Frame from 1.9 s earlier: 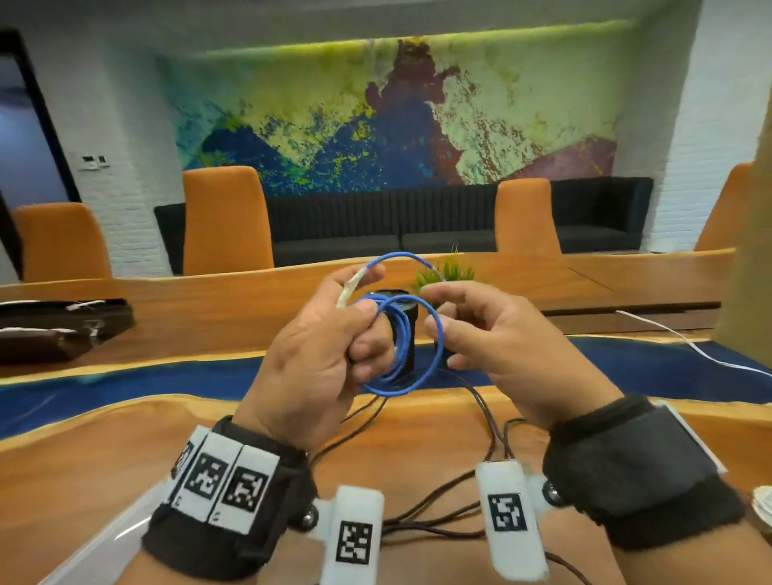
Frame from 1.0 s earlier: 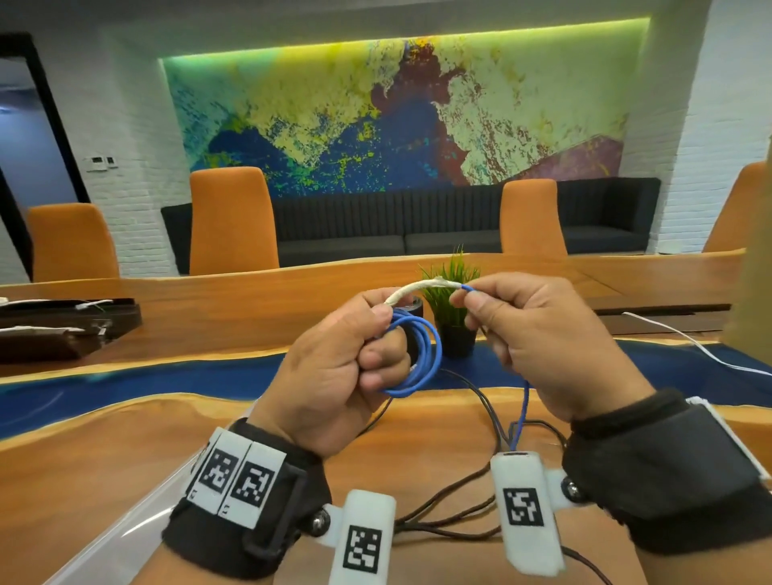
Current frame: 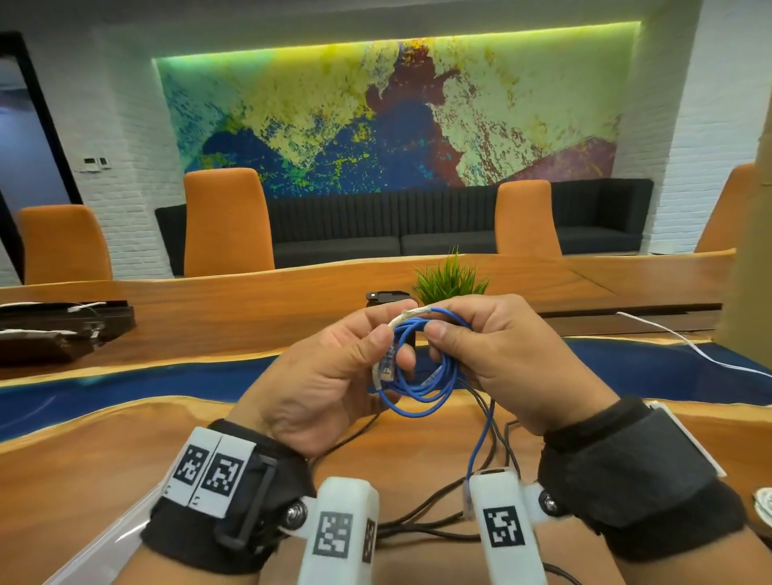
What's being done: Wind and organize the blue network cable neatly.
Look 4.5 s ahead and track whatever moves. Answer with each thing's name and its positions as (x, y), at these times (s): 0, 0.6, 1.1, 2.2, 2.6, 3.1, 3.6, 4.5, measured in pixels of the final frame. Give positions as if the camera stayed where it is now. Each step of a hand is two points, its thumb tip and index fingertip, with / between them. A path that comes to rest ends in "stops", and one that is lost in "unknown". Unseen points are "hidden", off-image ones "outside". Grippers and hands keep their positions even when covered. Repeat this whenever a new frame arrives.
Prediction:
blue network cable: (417, 362) (410, 379) (373, 324) (418, 338) (445, 344) (448, 354) (285, 282) (402, 319)
left hand: (396, 328)/(420, 312) (388, 348)/(405, 368) (337, 299)/(354, 318) (386, 301)/(400, 335) (401, 316)/(437, 341) (416, 327)/(427, 354) (256, 273)/(264, 284) (364, 290)/(370, 317)
right hand: (432, 326)/(411, 331) (422, 345)/(400, 339) (472, 311)/(453, 317) (465, 298)/(441, 280) (454, 301)/(436, 305) (448, 313)/(430, 309) (508, 347)/(479, 321) (523, 266)/(502, 268)

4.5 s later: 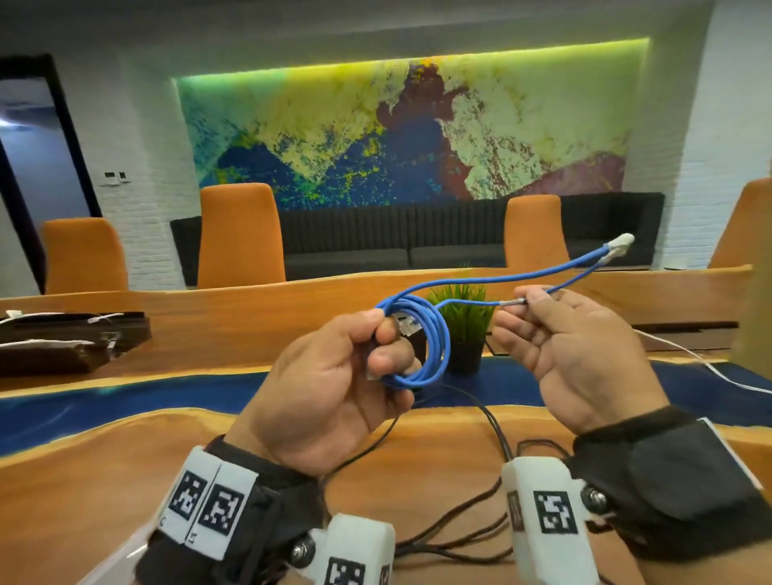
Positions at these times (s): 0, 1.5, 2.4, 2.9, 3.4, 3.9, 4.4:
blue network cable: (416, 339) (330, 276) (397, 301) (413, 314) (403, 319) (490, 404) (424, 323)
left hand: (381, 311)/(387, 338) (305, 280)/(334, 290) (370, 282)/(397, 316) (388, 303)/(411, 324) (385, 303)/(414, 332) (463, 373)/(481, 398) (400, 305)/(417, 334)
right hand: (535, 287)/(514, 289) (522, 341)/(511, 345) (447, 317)/(425, 367) (419, 357)/(405, 341) (441, 381)/(399, 353) (491, 309)/(460, 280) (509, 324)/(487, 326)

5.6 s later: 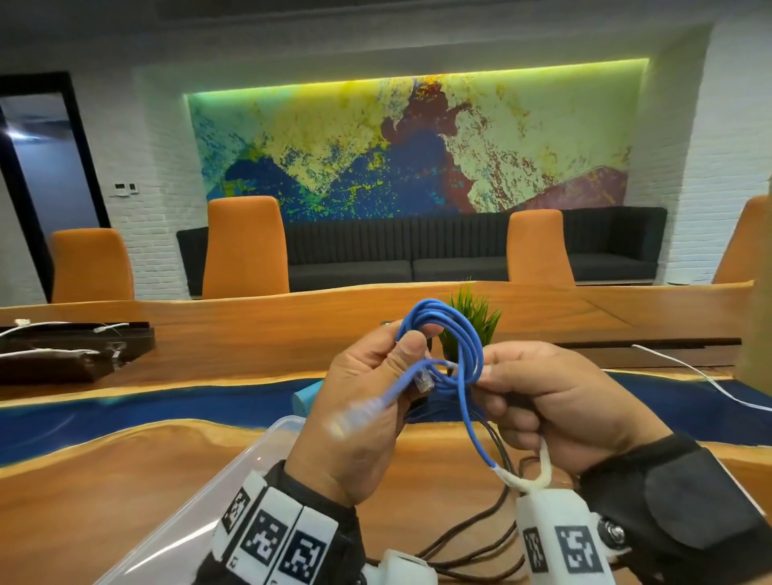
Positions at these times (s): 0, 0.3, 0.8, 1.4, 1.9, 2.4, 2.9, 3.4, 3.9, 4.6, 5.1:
blue network cable: (443, 352) (456, 367) (465, 389) (463, 422) (445, 385) (424, 357) (452, 381) (432, 357) (400, 365) (421, 332) (427, 336)
left hand: (413, 335)/(440, 326) (437, 346)/(460, 349) (451, 361)/(462, 370) (454, 399)/(436, 426) (422, 361)/(415, 396) (398, 336)/(396, 369) (431, 361)/(438, 389) (412, 349)/(417, 367) (388, 362)/(397, 363) (403, 351)/(413, 342) (420, 346)/(420, 337)
right hand: (464, 379)/(458, 386) (450, 357)/(445, 353) (460, 328)/(445, 328) (615, 266)/(599, 264) (535, 363)/(603, 297) (484, 378)/(486, 399) (476, 334)/(440, 343) (428, 400)/(422, 378) (545, 307)/(526, 309) (479, 344)/(471, 339) (474, 356)/(432, 331)

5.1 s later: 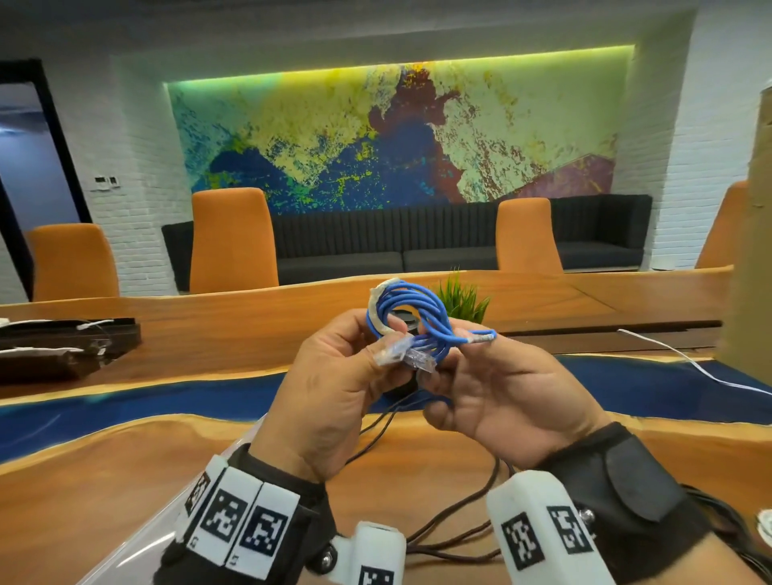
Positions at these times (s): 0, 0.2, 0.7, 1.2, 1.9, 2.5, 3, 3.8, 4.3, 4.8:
blue network cable: (413, 322) (419, 324) (351, 311) (390, 313) (407, 345) (397, 343) (441, 304) (439, 315) (405, 352) (409, 343)
left hand: (406, 332)/(405, 323) (403, 333)/(407, 322) (347, 312)/(352, 300) (382, 323)/(387, 319) (395, 345)/(407, 331) (399, 347)/(370, 268) (386, 316)/(410, 335) (348, 314)/(339, 295) (373, 317)/(392, 326) (392, 329)/(413, 339)
right hand: (458, 340)/(417, 317) (431, 378)/(406, 338) (382, 419)/(394, 408) (405, 399)/(417, 398) (412, 389)/(395, 330) (426, 324)/(400, 341) (469, 297)/(444, 301) (460, 311)/(447, 299) (427, 339)/(399, 329) (431, 331)/(418, 323)

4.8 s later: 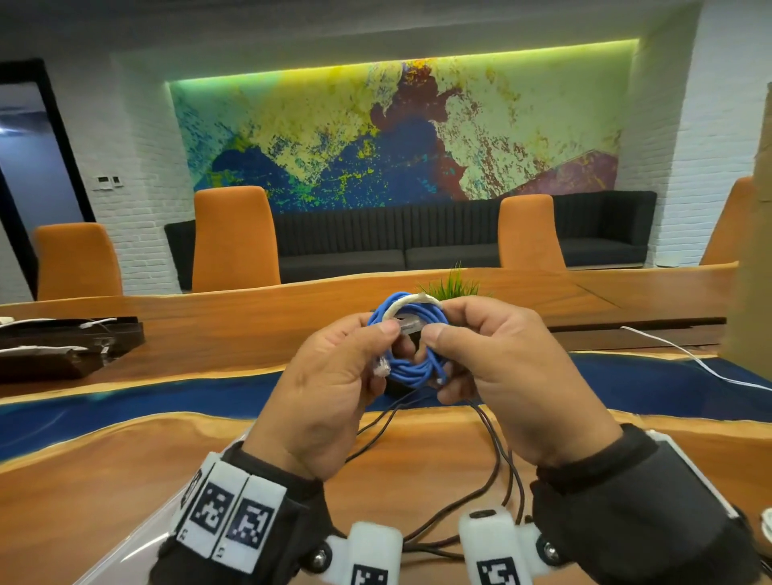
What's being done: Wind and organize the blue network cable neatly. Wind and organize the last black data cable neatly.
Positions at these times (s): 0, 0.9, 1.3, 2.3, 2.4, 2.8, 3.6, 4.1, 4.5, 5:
blue network cable: (408, 340) (398, 352) (409, 358) (423, 355) (424, 357) (413, 366) (424, 359) (440, 352) (437, 347) (732, 460)
left hand: (390, 326)/(411, 336) (425, 349)/(423, 330) (382, 309)/(404, 341) (400, 335)/(408, 316) (401, 336)/(409, 318) (388, 334)/(388, 321) (413, 343)/(418, 348) (430, 351)/(439, 317) (424, 347)/(432, 319) (512, 453)/(485, 391)
right hand: (430, 328)/(416, 320) (416, 345)/(402, 332) (423, 348)/(407, 341) (437, 329)/(431, 288) (434, 334)/(425, 297) (411, 369)/(418, 362) (428, 319)/(441, 314) (443, 300)/(432, 340) (460, 321)/(458, 321) (719, 415)/(720, 417)

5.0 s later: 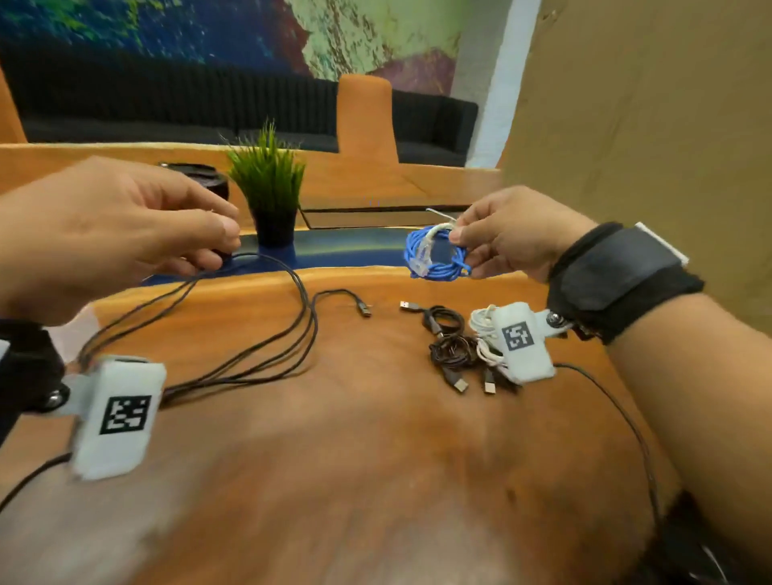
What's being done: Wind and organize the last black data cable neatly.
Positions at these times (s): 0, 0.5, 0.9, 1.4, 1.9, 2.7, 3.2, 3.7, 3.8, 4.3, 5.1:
blue network cable: (437, 252) (467, 346) (467, 346) (467, 346) (467, 346) (467, 346) hidden hidden hidden hidden hidden
long black data cable: (241, 338) (241, 338) (241, 338) (290, 316) (250, 320) hidden hidden hidden hidden hidden hidden
left hand: (240, 230)/(254, 212) (297, 323)/(272, 338) (328, 329)/(315, 327) (311, 333)/(298, 336) (197, 289)/(182, 284) unknown
right hand: (451, 241)/(452, 243) (482, 309)/(489, 314) (431, 266)/(441, 278) (358, 304)/(368, 327) (296, 132)/(276, 162) unknown

